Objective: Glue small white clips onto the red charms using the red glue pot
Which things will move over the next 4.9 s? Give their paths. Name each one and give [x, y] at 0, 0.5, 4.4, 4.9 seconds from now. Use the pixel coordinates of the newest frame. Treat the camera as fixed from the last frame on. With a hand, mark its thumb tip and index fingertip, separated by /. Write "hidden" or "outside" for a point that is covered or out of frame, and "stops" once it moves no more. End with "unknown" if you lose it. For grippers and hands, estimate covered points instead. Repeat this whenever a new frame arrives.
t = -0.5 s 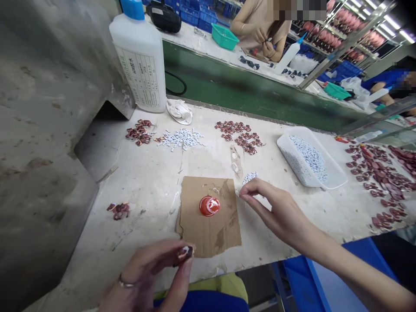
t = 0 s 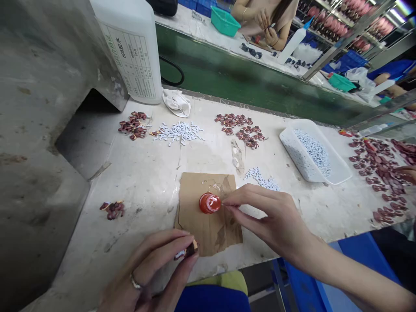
bunch of dark red charms: hidden [203, 243] [208, 251] [209, 248]
small white clip: hidden hidden [222, 208] [215, 242]
right hand: [230, 207]/[224, 209] [231, 207]/[218, 205] [234, 214]/[225, 213] [224, 247]/[217, 244]

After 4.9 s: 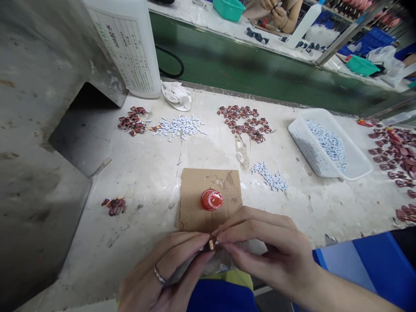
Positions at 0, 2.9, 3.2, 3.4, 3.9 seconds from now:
bunch of dark red charms: [209, 246] hidden [180, 251] [182, 247] [197, 242]
small white clip: hidden [240, 193] [223, 200] stops
right hand: [225, 246]/[217, 244] [244, 194]/[242, 198] [232, 204]/[225, 205] stops

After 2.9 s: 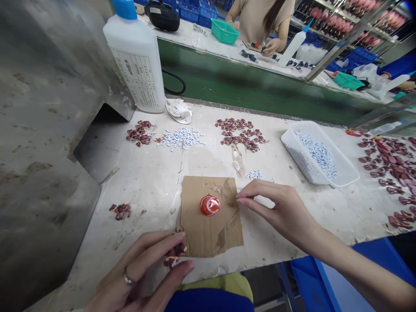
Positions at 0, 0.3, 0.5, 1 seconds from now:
bunch of dark red charms: hidden [182, 252] [184, 248] [197, 243]
small white clip: [237, 199] [221, 205] stops
right hand: [240, 200]/[239, 203] [229, 209]/[223, 210] stops

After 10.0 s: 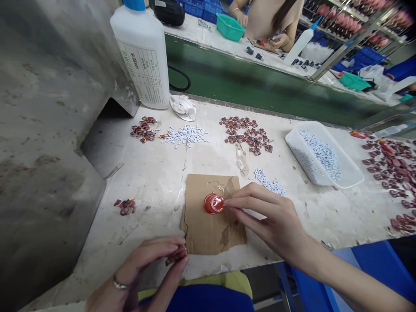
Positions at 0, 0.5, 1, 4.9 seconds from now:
small white clip: [224, 205] [225, 205] [215, 240] hidden
right hand: [235, 208]/[224, 208] [237, 210]/[227, 209] [223, 243]/[215, 245] [235, 204]/[233, 208]

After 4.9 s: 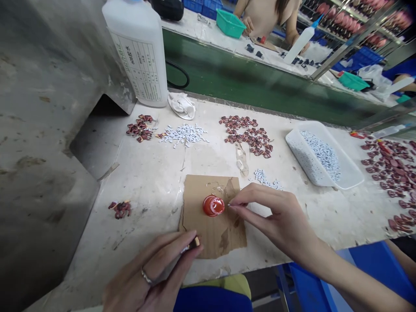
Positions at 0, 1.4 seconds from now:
small white clip: [229, 205] [212, 243]
right hand: [236, 206]/[233, 211] [229, 254]/[213, 249]

